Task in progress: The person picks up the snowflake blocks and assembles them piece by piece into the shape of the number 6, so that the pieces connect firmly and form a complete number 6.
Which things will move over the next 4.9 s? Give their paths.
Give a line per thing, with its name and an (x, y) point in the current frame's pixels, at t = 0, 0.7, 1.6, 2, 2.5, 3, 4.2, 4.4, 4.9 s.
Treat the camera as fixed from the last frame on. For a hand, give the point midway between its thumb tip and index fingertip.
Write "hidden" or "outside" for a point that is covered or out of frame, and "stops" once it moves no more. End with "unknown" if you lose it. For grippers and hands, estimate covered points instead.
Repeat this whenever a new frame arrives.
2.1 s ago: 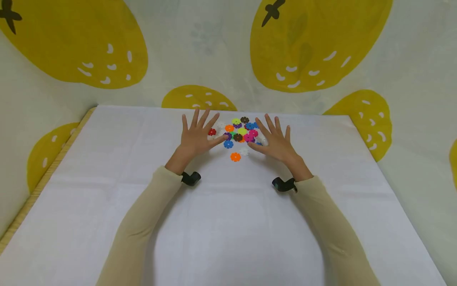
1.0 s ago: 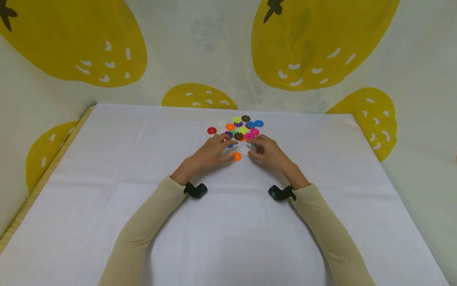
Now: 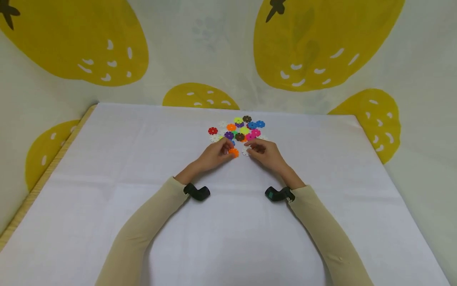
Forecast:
right hand: (251, 148) (250, 148) (248, 151) (247, 153) (247, 150) (246, 152) (265, 146) stops

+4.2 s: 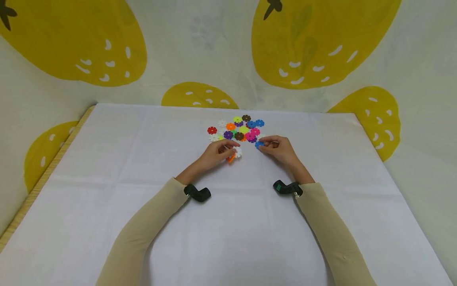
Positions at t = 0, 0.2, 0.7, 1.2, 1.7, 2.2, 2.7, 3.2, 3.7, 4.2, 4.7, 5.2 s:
blue snowflake block: (258, 145) (260, 145) (259, 147) (252, 149) (246, 151) stops
right hand: (265, 145) (265, 145) (265, 145) (257, 146) (253, 151) (252, 152) (250, 154) (249, 153) (252, 150) (264, 143) (268, 138) (269, 137)

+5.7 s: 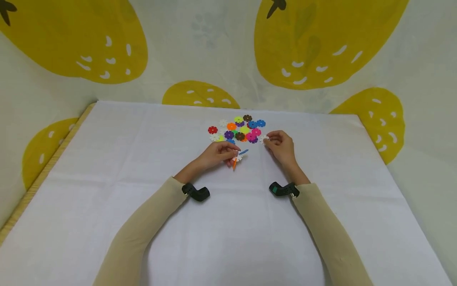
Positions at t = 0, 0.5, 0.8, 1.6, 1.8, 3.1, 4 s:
orange snowflake block: (234, 165) (235, 165) (235, 165) (234, 165) (233, 165) (231, 171) (231, 175)
white snowflake block: (238, 158) (238, 157) (238, 157) (238, 158) (237, 158) (230, 163) (230, 166)
blue snowflake block: (243, 152) (243, 151) (243, 150) (243, 152) (244, 153) (236, 158) (235, 160)
white snowflake block: (264, 139) (259, 141) (256, 144) (251, 148) (249, 150) (241, 152) (240, 155)
right hand: (271, 137) (267, 137) (261, 139) (257, 145) (255, 146) (250, 150) (256, 134)

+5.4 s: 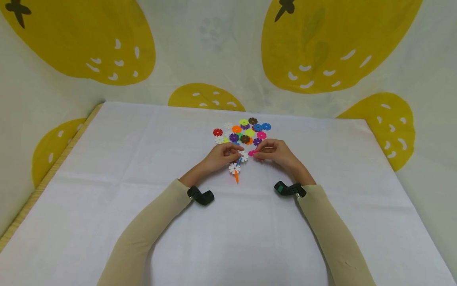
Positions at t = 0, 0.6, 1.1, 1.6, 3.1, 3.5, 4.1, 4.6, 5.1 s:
white snowflake block: (234, 168) (234, 169) (234, 169) (237, 168) (237, 171) (237, 170) (237, 171) (237, 171) (235, 178)
white snowflake block: (243, 156) (243, 157) (243, 156) (241, 153) (242, 156) (241, 156) (242, 156) (240, 157) (235, 162)
pink snowflake block: (253, 153) (250, 156) (249, 154) (246, 149) (247, 152) (247, 151) (247, 153) (246, 153) (240, 158)
purple snowflake block: (258, 142) (258, 142) (258, 142) (258, 142) (255, 150) (255, 149) (253, 149) (252, 150) (246, 152)
right hand: (259, 152) (257, 156) (255, 153) (263, 143) (262, 146) (261, 144) (258, 145) (257, 146) (253, 148)

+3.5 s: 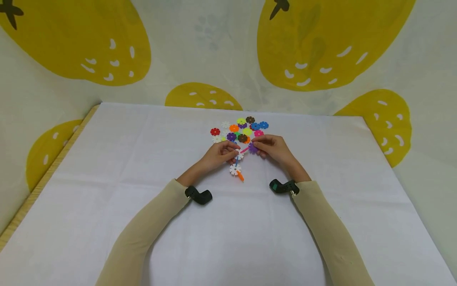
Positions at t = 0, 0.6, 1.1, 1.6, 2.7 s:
orange snowflake block: (240, 176) (240, 176) (240, 177) (240, 182) (241, 190)
white snowflake block: (235, 169) (235, 170) (234, 170) (233, 177) (232, 185)
blue snowflake block: (236, 162) (237, 163) (236, 163) (233, 170) (231, 177)
white snowflake block: (239, 155) (239, 155) (238, 156) (233, 161) (230, 168)
pink snowflake block: (244, 150) (245, 152) (243, 152) (237, 157) (236, 161)
purple snowflake block: (253, 148) (251, 148) (250, 148) (243, 151) (242, 157)
right hand: (258, 142) (256, 144) (255, 144) (251, 147) (248, 136)

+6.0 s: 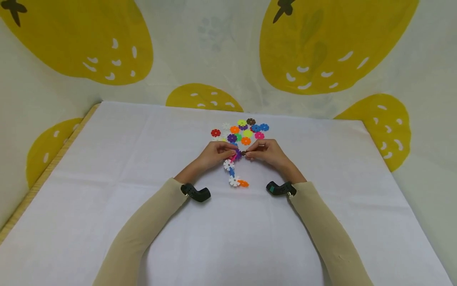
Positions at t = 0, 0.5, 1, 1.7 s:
brown snowflake block: (243, 153) (244, 152) (243, 150) (240, 145)
right hand: (251, 153) (251, 152) (250, 152) (252, 143)

